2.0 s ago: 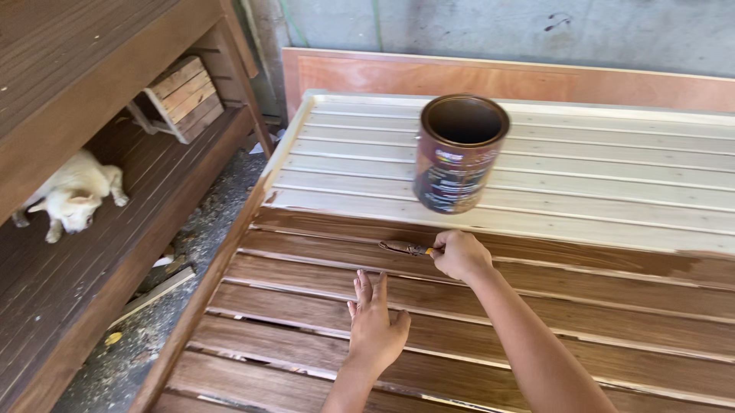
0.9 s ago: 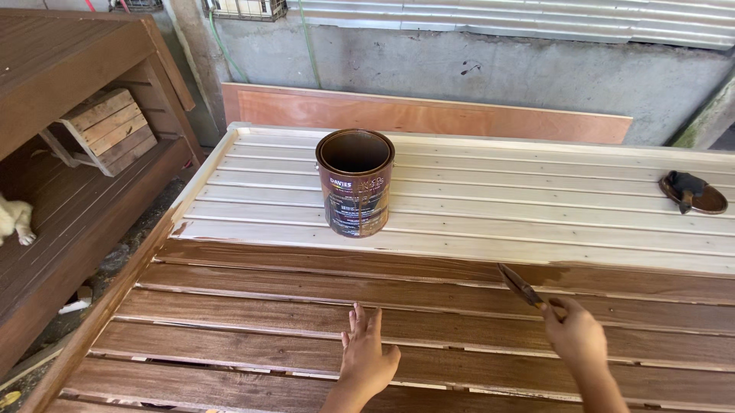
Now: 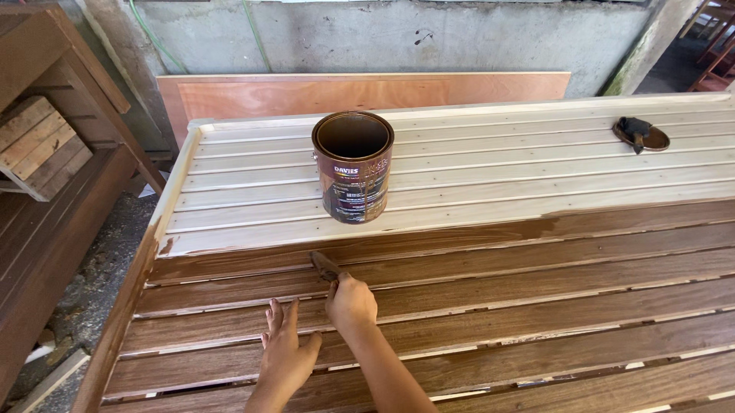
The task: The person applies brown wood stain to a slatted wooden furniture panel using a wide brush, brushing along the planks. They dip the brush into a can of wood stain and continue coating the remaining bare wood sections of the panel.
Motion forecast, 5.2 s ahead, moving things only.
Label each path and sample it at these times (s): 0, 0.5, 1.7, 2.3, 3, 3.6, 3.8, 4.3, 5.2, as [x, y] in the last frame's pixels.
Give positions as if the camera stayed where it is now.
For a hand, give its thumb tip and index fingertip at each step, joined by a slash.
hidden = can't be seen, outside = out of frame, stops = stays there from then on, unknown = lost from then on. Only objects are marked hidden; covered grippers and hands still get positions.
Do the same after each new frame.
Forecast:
wide paintbrush with yellow and black handle: [330, 273] [433, 252] [489, 258] [496, 249] [375, 250] [512, 220] [493, 202] [395, 217] [585, 207]
left hand: [318, 336]/[291, 301] [374, 318]/[345, 285] [468, 287]/[443, 263] [413, 297]/[384, 275] [329, 312]/[303, 292] [408, 288]/[380, 264] [404, 287]/[375, 264] [393, 288]/[365, 265] [433, 287]/[405, 264]
right hand: [333, 283]/[340, 285] [445, 255]/[447, 258] [501, 265]/[500, 262] [499, 258]/[502, 266] [391, 269]/[391, 267] [524, 215]/[530, 215] [482, 196]/[497, 201] [387, 203]/[402, 207] [579, 197]/[595, 207]

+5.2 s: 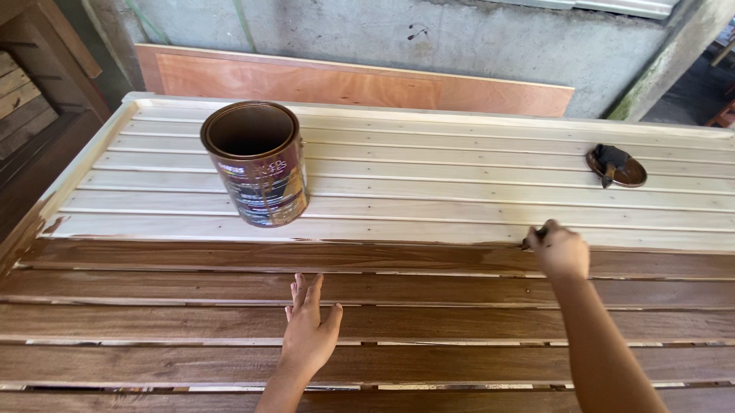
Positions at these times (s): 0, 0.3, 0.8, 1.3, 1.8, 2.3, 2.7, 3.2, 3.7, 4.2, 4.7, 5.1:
wide paintbrush with yellow and black handle: [533, 239] [430, 234] [207, 212] [206, 218] [181, 217] [68, 211] [58, 206] [56, 207] [55, 212] [41, 250] [55, 252] [6, 279]
left hand: [337, 306]/[315, 275] [313, 310]/[291, 277] [155, 325]/[137, 296] [104, 317]/[86, 289] [109, 305]/[88, 278] [47, 331]/[23, 306] [28, 334]/[1, 304] [35, 314]/[6, 288] [25, 317]/outside [13, 325]/outside outside outside
right hand: [527, 227]/[544, 240] [423, 231]/[440, 238] [192, 217]/[212, 213] [208, 195]/[222, 214] [171, 218]/[191, 217] [59, 187]/[81, 200] [46, 188]/[72, 194] [40, 195]/[72, 196] [43, 196]/[69, 198] [43, 246]/[50, 246] [65, 240]/[65, 241] [3, 290]/[2, 284]

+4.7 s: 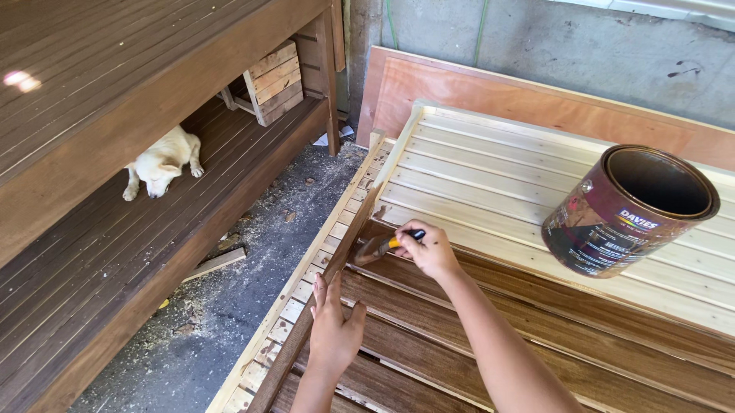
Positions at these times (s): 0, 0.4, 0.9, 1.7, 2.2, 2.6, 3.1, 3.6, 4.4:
wide paintbrush with yellow and black handle: [386, 244] [369, 262] [386, 257] [363, 259] [366, 253] [387, 245] [388, 263] [537, 322] outside
left hand: [360, 304]/[333, 272] [338, 312]/[314, 281] [325, 322]/[303, 290] [331, 330]/[306, 292] [337, 323]/[311, 287] [343, 321]/[316, 281] [350, 331]/[320, 290] [468, 364]/[438, 316] outside/[649, 395]
right hand: [397, 236]/[394, 236] [364, 271]/[367, 267] [401, 248]/[400, 266] [365, 270]/[367, 263] [366, 261]/[369, 257] [391, 239]/[399, 243] [397, 251]/[403, 263] [546, 309]/[555, 317] outside

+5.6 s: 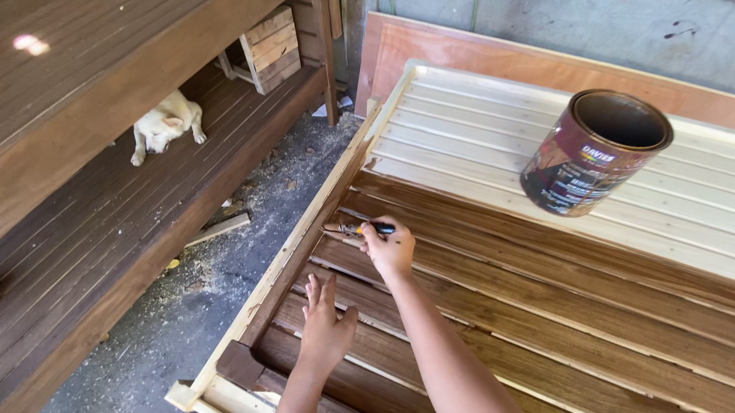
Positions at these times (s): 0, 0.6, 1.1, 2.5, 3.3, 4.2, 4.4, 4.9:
wide paintbrush with yellow and black handle: [356, 229] [385, 243] [578, 310] outside [407, 232] [649, 276] outside outside
left hand: [352, 310]/[328, 274] [375, 312]/[348, 275] [511, 347]/[481, 301] [550, 368]/[526, 319] [356, 300]/[338, 263] [494, 313]/[476, 269] [570, 333]/[549, 286] [640, 369]/[613, 318]
right hand: [365, 222]/[363, 225] [387, 231]/[398, 237] [586, 295]/[595, 302] outside [397, 224]/[403, 227] [656, 260]/[666, 274] outside outside

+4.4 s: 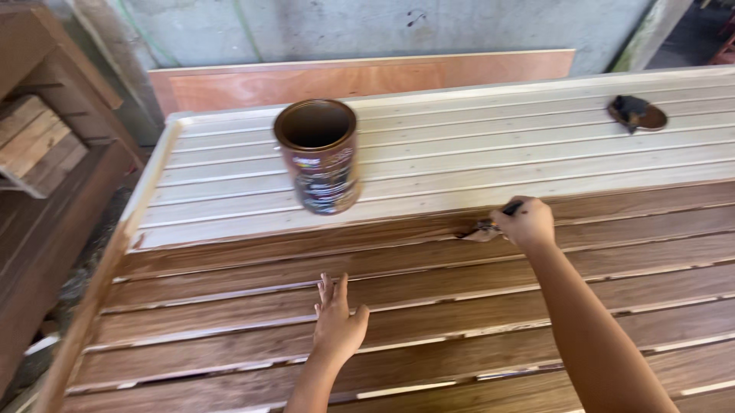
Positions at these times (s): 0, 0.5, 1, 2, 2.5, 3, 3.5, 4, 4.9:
wide paintbrush with yellow and black handle: [489, 225] [641, 218] [520, 230] [299, 258] [538, 231] [643, 210] [547, 233] [339, 246] [214, 254]
left hand: [363, 307]/[339, 273] [425, 307]/[399, 274] [366, 317]/[345, 284] [257, 319]/[231, 291] [437, 301]/[413, 270] [457, 299]/[431, 270] [398, 306]/[375, 275] [283, 321]/[256, 293] [169, 356]/[137, 336]
right hand: [490, 211]/[501, 217] [634, 213]/[648, 215] [504, 229]/[517, 230] [301, 276]/[306, 263] [541, 250]/[547, 240] [639, 215]/[651, 215] [535, 244]/[545, 258] [335, 273]/[347, 254] [218, 279]/[226, 260]

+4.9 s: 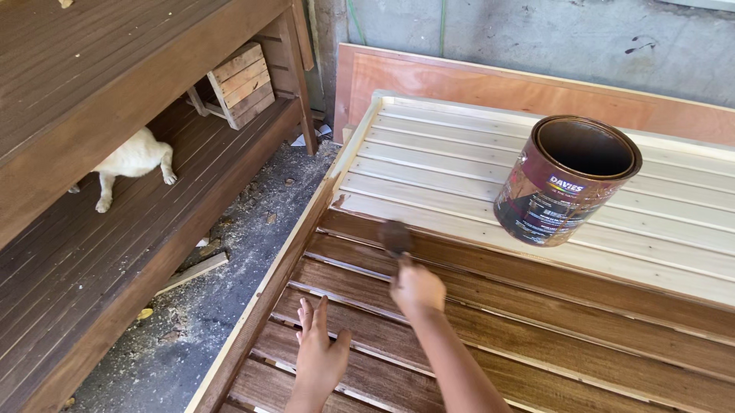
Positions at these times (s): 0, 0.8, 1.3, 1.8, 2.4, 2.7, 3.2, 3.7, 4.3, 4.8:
wide paintbrush with yellow and black handle: [400, 247] [357, 221] [337, 227] [354, 214] [317, 287] [290, 363] [328, 277] [341, 289] [502, 358] [337, 259]
left hand: [344, 331]/[319, 297] [309, 343]/[283, 310] [306, 345]/[279, 311] [296, 347]/[266, 315] [263, 356]/[236, 321] [256, 357]/[241, 316] [268, 381]/[250, 338] [297, 357]/[281, 313] [334, 349]/[316, 308] [315, 366]/[296, 323]
right hand: [398, 273]/[406, 257] [367, 244]/[366, 230] [350, 242]/[345, 234] [361, 240]/[362, 237] [326, 316]/[329, 311] [311, 386]/[311, 366] [338, 291]/[339, 280] [352, 315]/[363, 299] [504, 388]/[518, 376] [342, 283]/[341, 272]

